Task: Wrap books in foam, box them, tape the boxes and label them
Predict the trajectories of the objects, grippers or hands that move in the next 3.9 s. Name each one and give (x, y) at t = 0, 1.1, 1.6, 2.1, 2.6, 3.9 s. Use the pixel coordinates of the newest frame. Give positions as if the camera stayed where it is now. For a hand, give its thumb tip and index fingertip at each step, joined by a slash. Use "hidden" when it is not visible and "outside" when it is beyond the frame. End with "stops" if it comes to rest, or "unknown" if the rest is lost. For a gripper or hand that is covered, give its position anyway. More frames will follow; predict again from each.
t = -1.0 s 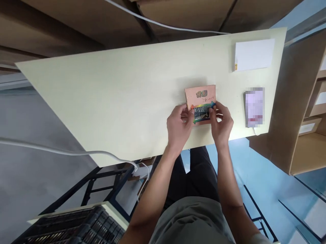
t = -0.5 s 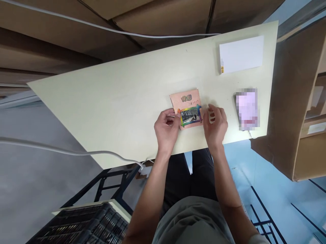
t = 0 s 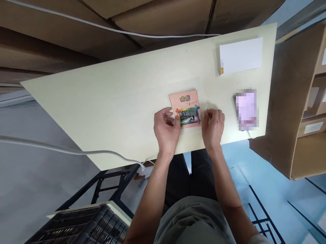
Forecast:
small pink book: (186, 109) (165, 109) (165, 109) (165, 109) (161, 111) (146, 118)
translucent white foam sheet: (196, 104) (183, 100) (182, 103) (184, 104) (168, 107) (149, 113)
left hand: (176, 117)/(172, 110) (180, 111)/(182, 113) (176, 113)/(177, 113) (177, 112)/(179, 113) (168, 117)/(175, 111) (140, 124)/(143, 118)
right hand: (208, 112)/(204, 114) (190, 115)/(192, 109) (191, 112)/(190, 111) (190, 116)/(190, 107) (178, 128)/(176, 114) (162, 119)/(163, 115)

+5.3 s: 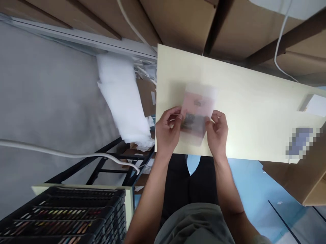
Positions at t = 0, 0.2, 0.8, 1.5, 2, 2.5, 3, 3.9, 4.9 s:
small pink book: (196, 114) (175, 98) (181, 87) stops
translucent white foam sheet: (197, 113) (175, 96) (181, 87) stops
brown cardboard box with white labels: hidden hidden hidden outside outside outside outside outside (233, 140)
left hand: (181, 114)/(182, 109) (161, 99)/(162, 94) (152, 110)/(157, 99) unknown
right hand: (207, 117)/(208, 114) (186, 100)/(188, 97) (190, 103)/(193, 94) unknown

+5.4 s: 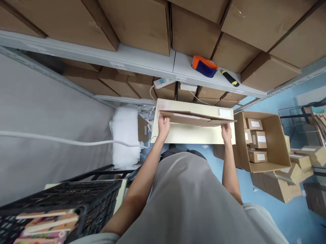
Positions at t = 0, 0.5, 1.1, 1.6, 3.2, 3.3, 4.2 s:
left hand: (170, 116)/(168, 115) (180, 115)/(181, 114) (185, 110)/(184, 109) (188, 114)/(188, 113) (190, 114)/(187, 113) (190, 112)/(185, 109) (184, 112)/(185, 113)
right hand: (221, 123)/(221, 122) (218, 123)/(216, 123) (221, 126)/(221, 124) (220, 120)/(218, 116) (215, 114)/(219, 109) (214, 111)/(217, 107) (216, 115)/(209, 119)

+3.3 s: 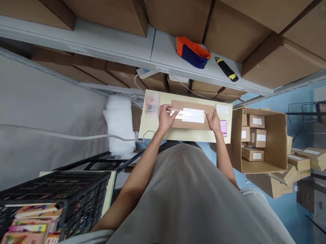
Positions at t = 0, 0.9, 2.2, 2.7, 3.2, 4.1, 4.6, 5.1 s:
brown cardboard box with white labels: (192, 116) (188, 116) (186, 121) (188, 123) (188, 112) (189, 121) stops
left hand: (178, 111)/(172, 106) (170, 111)/(173, 110) (166, 116)/(167, 110) (174, 117)/(168, 109) (176, 106)/(168, 95) (177, 112)/(172, 104) (175, 118)/(171, 109) (178, 114)/(173, 105)
right hand: (206, 111)/(211, 105) (209, 114)/(201, 118) (202, 120)/(199, 120) (206, 120)/(209, 114) (207, 106)/(212, 102) (206, 114)/(210, 112) (204, 121)/(207, 115) (202, 120)/(209, 114)

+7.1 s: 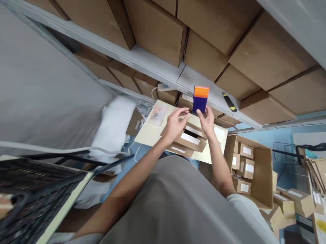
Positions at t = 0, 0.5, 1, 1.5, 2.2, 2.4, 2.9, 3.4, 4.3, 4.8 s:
orange and blue tape dispenser: (200, 99) (202, 128) (201, 132) (196, 133) (187, 132) (185, 132) (181, 135) (196, 136) (196, 135) (198, 134)
left hand: (189, 115)/(190, 110) (195, 137)/(193, 135) (196, 134)/(195, 125) (183, 135)/(186, 133) (171, 129)/(172, 131) (172, 129)/(171, 130) (175, 125)/(174, 127) (163, 119)/(161, 122) (167, 124)/(165, 127) (170, 124)/(167, 129)
right hand: (198, 108)/(200, 105) (197, 136)/(192, 132) (199, 141)/(198, 138) (197, 139)/(195, 139) (191, 141)/(189, 139) (190, 141)/(187, 138) (179, 143)/(186, 144) (195, 139)/(203, 144) (194, 137)/(200, 141) (196, 136)/(205, 142)

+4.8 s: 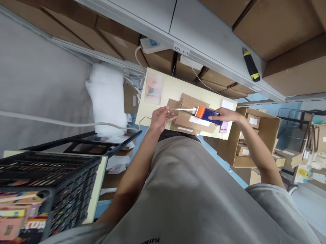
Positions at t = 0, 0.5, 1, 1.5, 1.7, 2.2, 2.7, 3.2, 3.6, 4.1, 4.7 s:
brown cardboard box with white labels: (193, 114) (193, 114) (193, 114) (193, 114) (196, 116) (206, 121) (207, 120) (203, 119) (201, 119) (201, 120) (206, 125)
orange and blue tape dispenser: (208, 116) (206, 119) (201, 118) (201, 119) (201, 119) (228, 132) (233, 131) (232, 130) (229, 129) (223, 128) (234, 57)
left hand: (171, 104)/(168, 109) (163, 101)/(160, 105) (166, 103)/(163, 106) (178, 109)/(174, 106) (183, 107)/(182, 101) (192, 108)/(188, 101) (193, 109)/(187, 101) (192, 109)/(186, 100) (192, 109)/(186, 100) (192, 109)/(187, 101) (219, 79)/(226, 82)
right hand: (207, 119)/(215, 122) (205, 123)/(212, 127) (199, 121)/(204, 123) (197, 122)/(206, 124) (197, 122)/(207, 125) (225, 136)/(229, 138) (231, 134)/(233, 137) (231, 133)/(230, 136) (228, 133)/(229, 135) (223, 130)/(223, 131) (235, 74)/(238, 63)

